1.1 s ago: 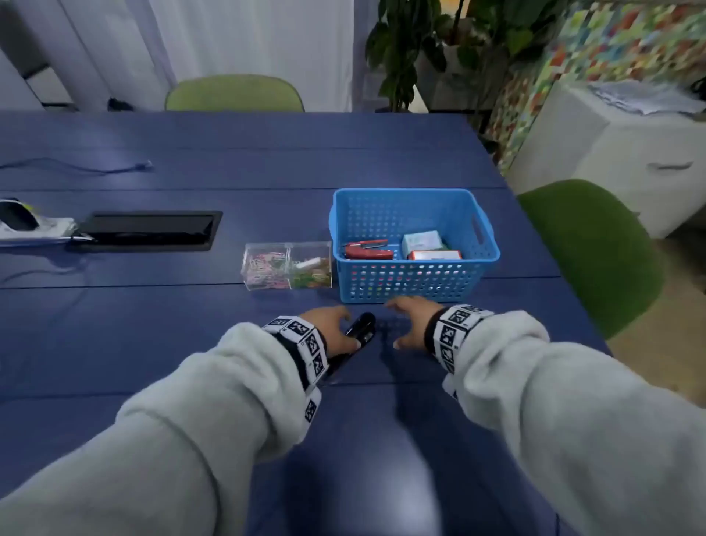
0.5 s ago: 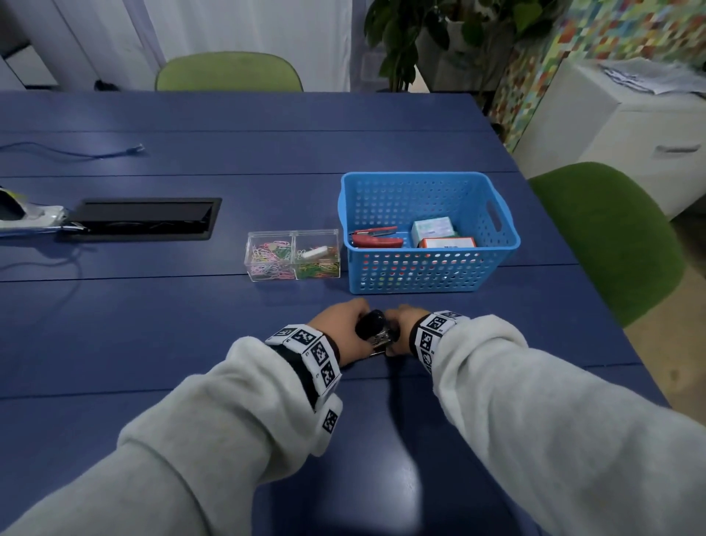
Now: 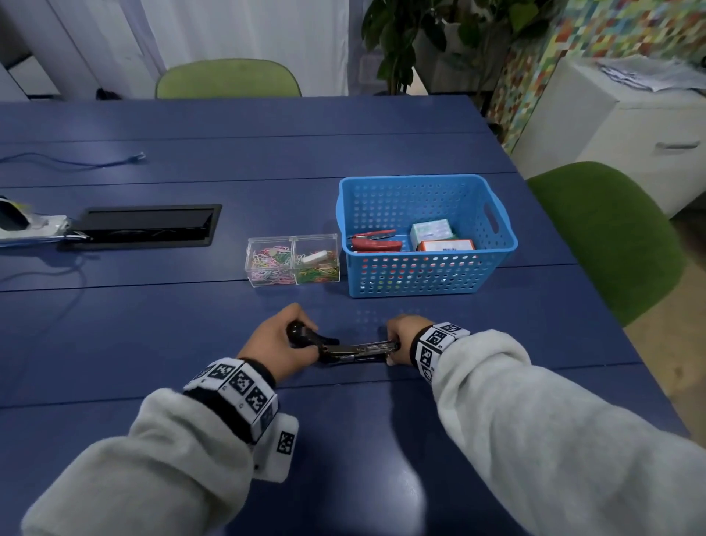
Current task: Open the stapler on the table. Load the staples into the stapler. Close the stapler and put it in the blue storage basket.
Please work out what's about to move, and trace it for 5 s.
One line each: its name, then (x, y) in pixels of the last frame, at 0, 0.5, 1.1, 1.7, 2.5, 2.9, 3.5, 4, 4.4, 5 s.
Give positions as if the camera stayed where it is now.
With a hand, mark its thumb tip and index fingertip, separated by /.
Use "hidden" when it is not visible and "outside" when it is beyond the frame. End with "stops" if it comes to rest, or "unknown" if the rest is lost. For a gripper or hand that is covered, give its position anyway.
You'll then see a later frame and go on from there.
black stapler: (344, 349) (347, 352) (365, 354) (366, 354) (355, 354) (349, 353) (348, 347) (372, 328) (384, 327) (383, 334)
strip of silver staples: hidden hidden (448, 347) (418, 332) (372, 349) (369, 351) (380, 345) hidden hidden hidden
left hand: (314, 349)/(313, 334) (310, 365)/(316, 342) (335, 359)/(361, 339) (335, 361)/(360, 340) (334, 360)/(360, 340) (324, 368)/(334, 335) (303, 350)/(301, 333) (374, 334)/(369, 304) (388, 340)/(388, 313) (372, 353)/(373, 323)
right hand: (387, 362)/(391, 343) (385, 363)/(392, 342) (458, 357)/(462, 336) (422, 342)/(429, 339) (380, 348)/(378, 349) (377, 354)/(378, 351) (394, 351)/(395, 345) (391, 337)/(397, 328) (378, 323)/(391, 325) (398, 321)/(399, 322)

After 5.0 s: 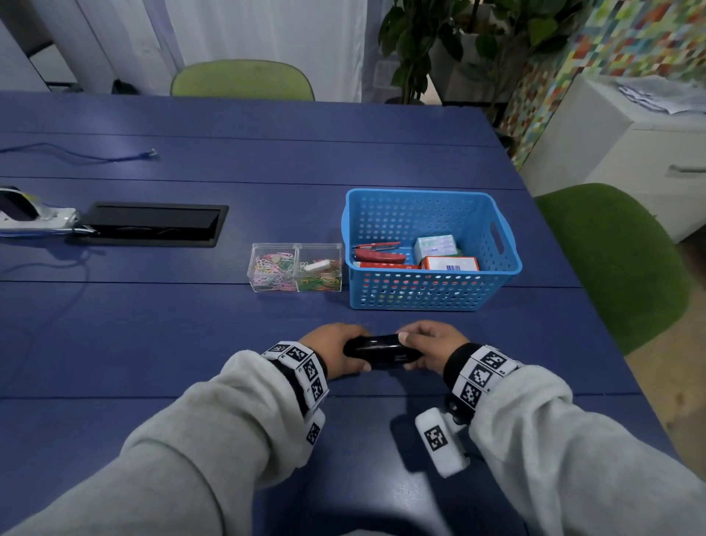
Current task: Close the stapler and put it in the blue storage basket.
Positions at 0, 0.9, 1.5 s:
left hand: (370, 367)/(372, 336) (378, 357)/(383, 320) unknown
right hand: (397, 336)/(398, 338) (401, 365)/(405, 344) unknown

